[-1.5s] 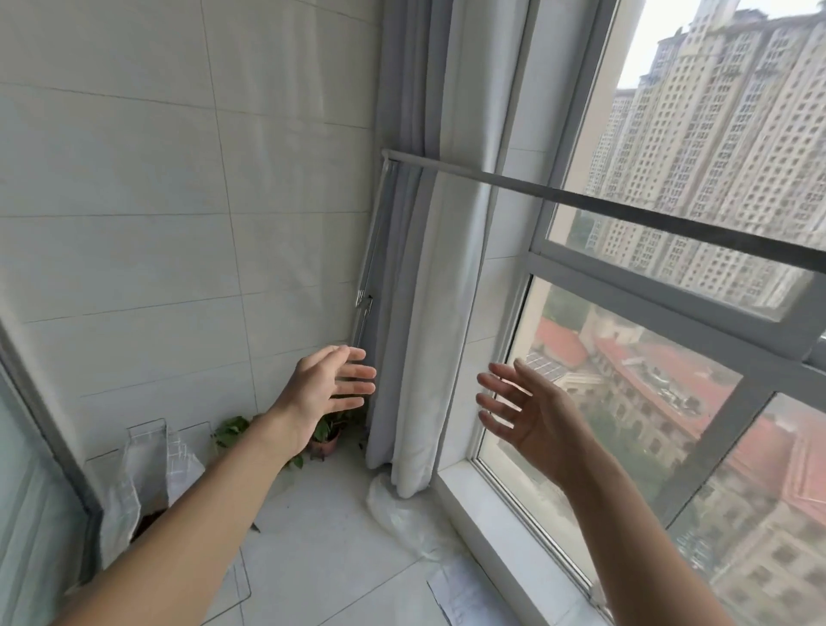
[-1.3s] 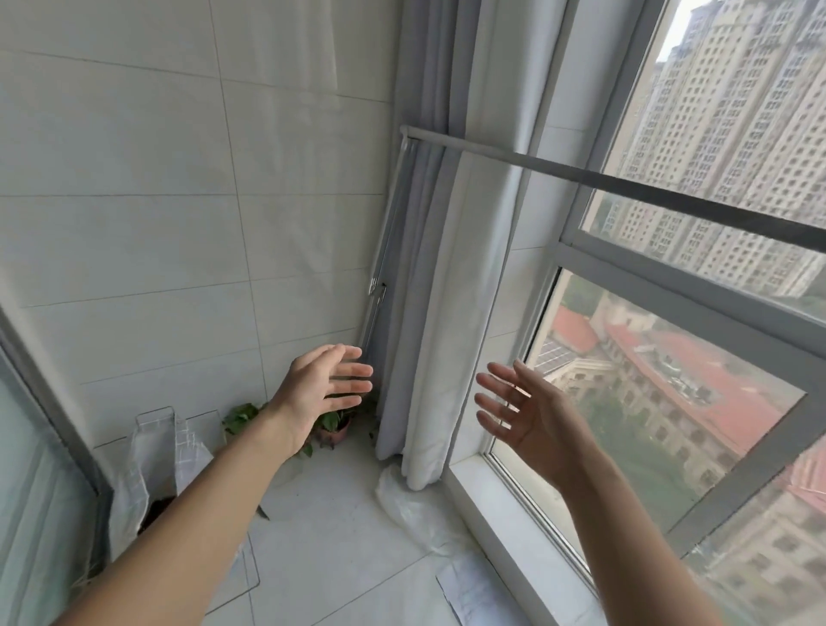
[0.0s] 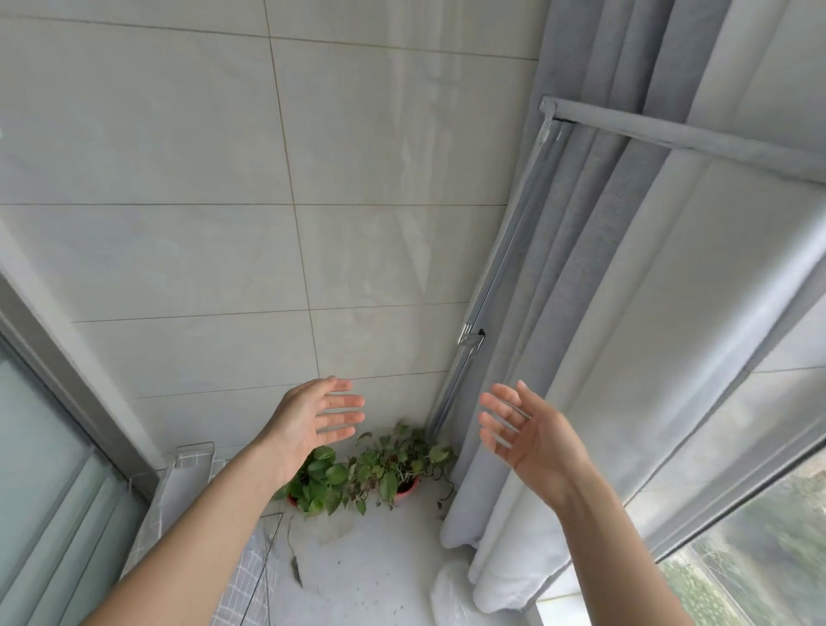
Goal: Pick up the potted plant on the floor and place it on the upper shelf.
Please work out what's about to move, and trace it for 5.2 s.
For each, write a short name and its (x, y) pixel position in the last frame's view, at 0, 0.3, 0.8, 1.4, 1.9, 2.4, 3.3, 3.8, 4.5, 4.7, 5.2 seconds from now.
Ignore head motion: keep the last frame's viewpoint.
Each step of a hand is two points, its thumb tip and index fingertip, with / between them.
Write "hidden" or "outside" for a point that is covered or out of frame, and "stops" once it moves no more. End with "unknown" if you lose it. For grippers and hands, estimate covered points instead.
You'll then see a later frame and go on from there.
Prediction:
left hand: (335, 378)/(352, 387) (334, 346)/(348, 355) (344, 367)/(352, 375) (361, 404)/(370, 412) (373, 462)/(382, 467) (385, 501)/(393, 504) (397, 504)/(397, 498) (395, 498)/(395, 496) (389, 509)/(388, 501) (387, 510)/(384, 497) (387, 509)/(389, 491)
right hand: (512, 384)/(492, 393) (473, 348)/(457, 354) (453, 355)/(442, 360) (449, 384)/(441, 388) (436, 438)/(428, 444) (406, 476)/(404, 481) (413, 488)/(411, 486) (419, 487)/(418, 483) (412, 504)/(408, 497) (411, 502)/(408, 499) (413, 507)/(412, 488)

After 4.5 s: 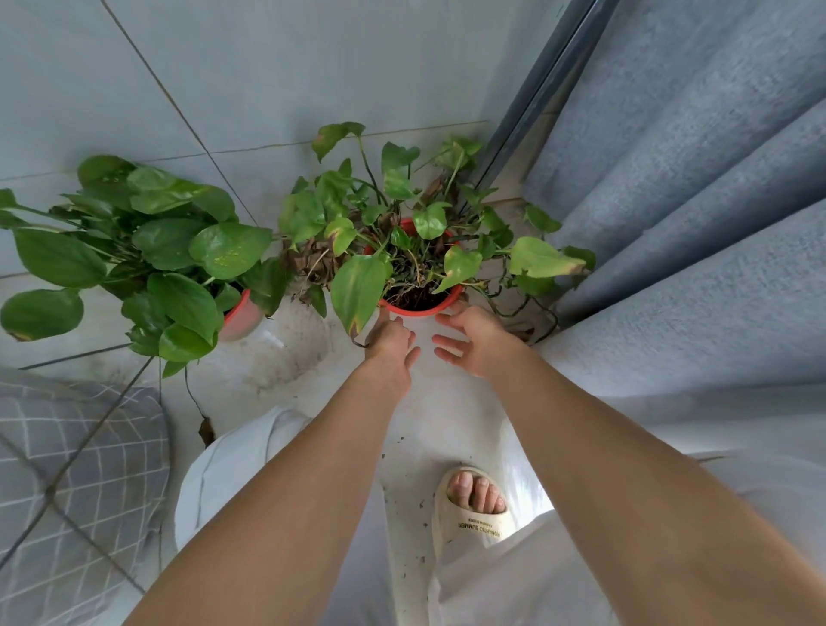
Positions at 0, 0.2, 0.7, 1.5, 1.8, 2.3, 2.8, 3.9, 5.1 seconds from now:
pothos with withered leaves in a red pot: (418, 259) (419, 261) (415, 262) (411, 253) (409, 228) (396, 143) (358, 112) (330, 109) (348, 81)
left hand: (396, 333)/(392, 312) (390, 335)/(380, 304) (391, 330)/(393, 290) (380, 315)/(385, 291) (376, 298)/(372, 261) (326, 285)/(339, 189) (287, 213)/(283, 158) (264, 207)/(253, 181) (262, 169)/(319, 155)
right hand: (452, 318)/(439, 303) (447, 313)/(438, 307) (451, 323)/(448, 283) (446, 310)/(436, 279) (451, 285)/(450, 263) (462, 226)/(444, 162) (439, 236)/(408, 152) (393, 216)/(369, 137) (416, 131)/(344, 134)

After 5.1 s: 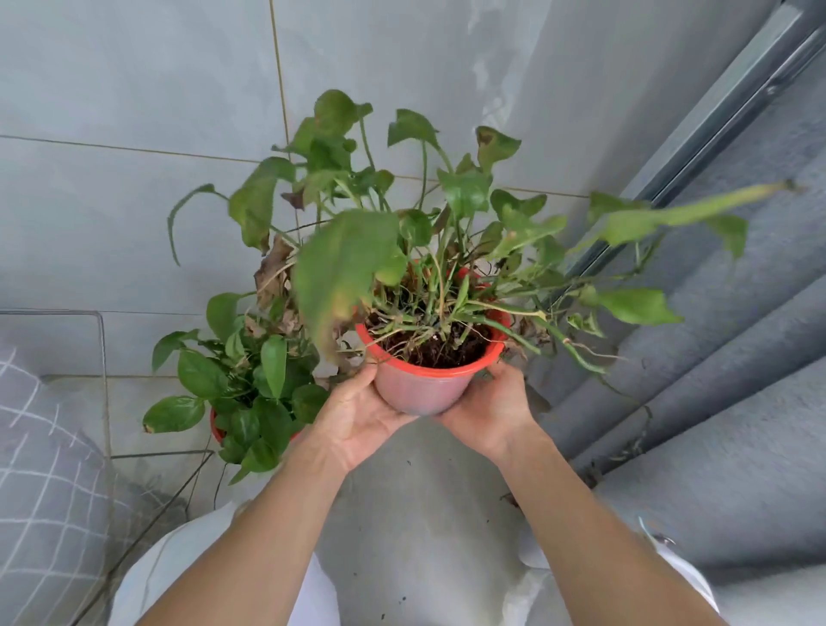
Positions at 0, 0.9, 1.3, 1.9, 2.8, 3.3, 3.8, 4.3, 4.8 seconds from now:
pothos with withered leaves in a red pot: (431, 307) (423, 197) outside hidden hidden hidden hidden hidden hidden
left hand: (396, 356)/(408, 344) (393, 260)/(426, 248) outside unknown
right hand: (470, 343)/(430, 339) (494, 260)/(449, 249) outside unknown

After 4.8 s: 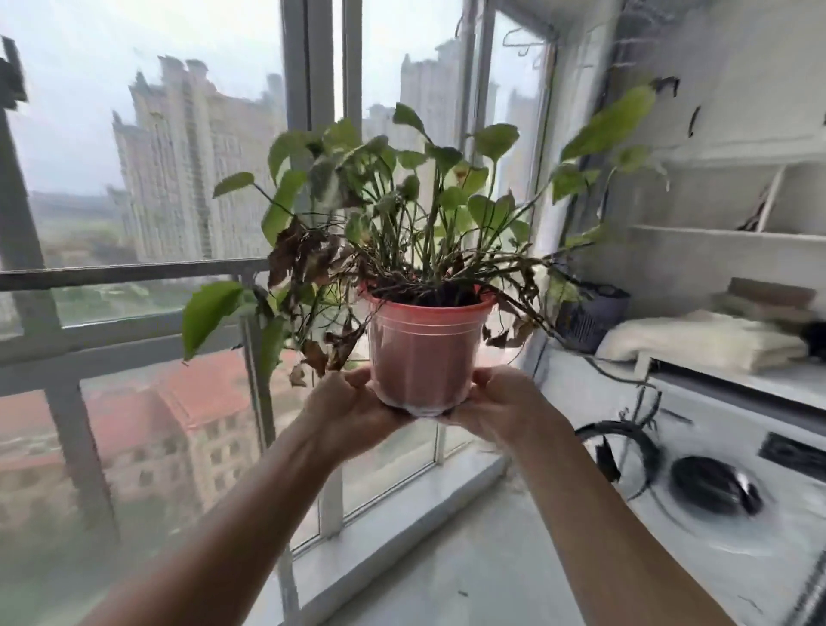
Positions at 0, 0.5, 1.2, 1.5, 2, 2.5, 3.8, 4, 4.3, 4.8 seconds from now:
pothos with withered leaves in a red pot: (426, 284) (586, 294) (666, 268) (695, 251) (718, 260) (717, 240) (724, 238) (723, 239) (715, 227) (699, 211)
left hand: (382, 378)/(431, 379) (551, 357)/(591, 364) (625, 314)/(654, 321) (658, 297)/(686, 302) (686, 300)/(707, 304) (684, 274)/(706, 278) (700, 262)/(715, 264) (696, 262)/(709, 263) (688, 250)/(700, 252) (689, 226)/(692, 223)
right hand: (459, 380)/(418, 374) (616, 378)/(584, 367) (681, 327)/(657, 319) (715, 306)/(689, 302) (735, 307)/(714, 303) (728, 282)/(712, 276) (733, 270)/(717, 268) (729, 268)/(717, 264) (721, 259)/(710, 255) (705, 241)/(694, 240)

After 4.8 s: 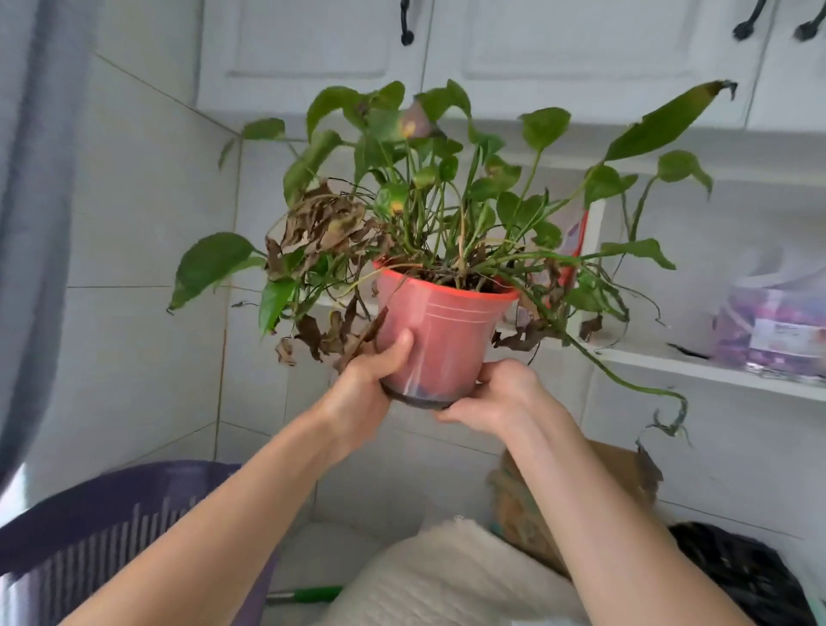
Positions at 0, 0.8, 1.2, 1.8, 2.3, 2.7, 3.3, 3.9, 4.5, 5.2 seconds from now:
pothos with withered leaves in a red pot: (445, 274) (424, 223) (429, 223) (431, 233) (431, 233) (420, 232) (387, 231) (383, 232) (382, 233) (395, 232)
left hand: (418, 334)/(426, 317) (407, 257)/(421, 262) (414, 248)/(424, 251) (414, 255)/(416, 262) (438, 275)/(401, 252) (431, 272)/(394, 255) (385, 268)/(360, 257) (377, 267)/(355, 256) (369, 278)/(355, 261) (373, 273)/(371, 272)
right hand: (469, 381)/(437, 368) (423, 280)/(437, 261) (427, 269)/(437, 260) (424, 281)/(434, 270) (438, 294)/(458, 261) (430, 293)/(446, 260) (391, 289)/(408, 260) (390, 284)/(404, 261) (392, 288)/(399, 270) (410, 299)/(402, 302)

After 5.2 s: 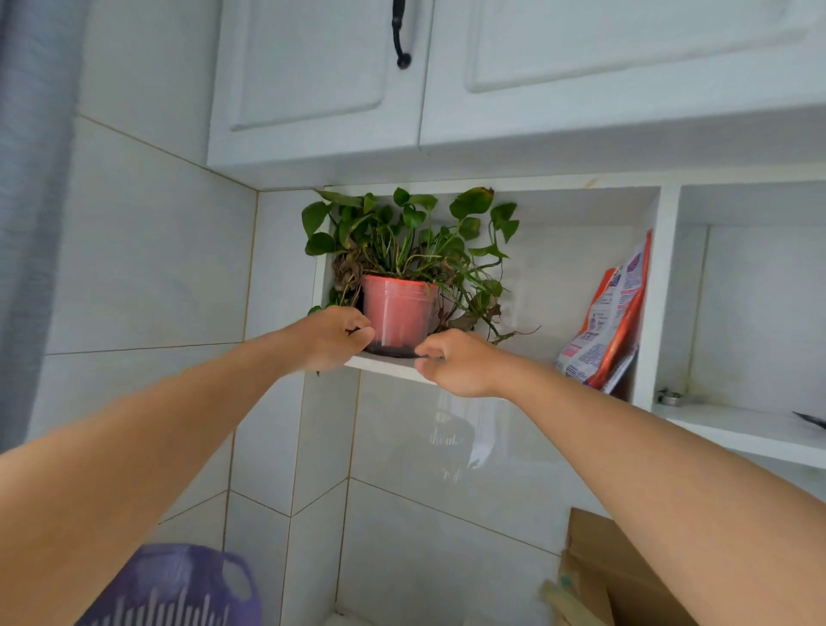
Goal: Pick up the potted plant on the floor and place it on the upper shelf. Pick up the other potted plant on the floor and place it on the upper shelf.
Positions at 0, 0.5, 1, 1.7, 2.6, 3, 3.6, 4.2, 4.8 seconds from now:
left hand: (374, 329)/(375, 327) (337, 309)/(332, 325) unknown
right hand: (417, 361)/(411, 363) (449, 370)/(437, 387) outside/(241, 587) unknown

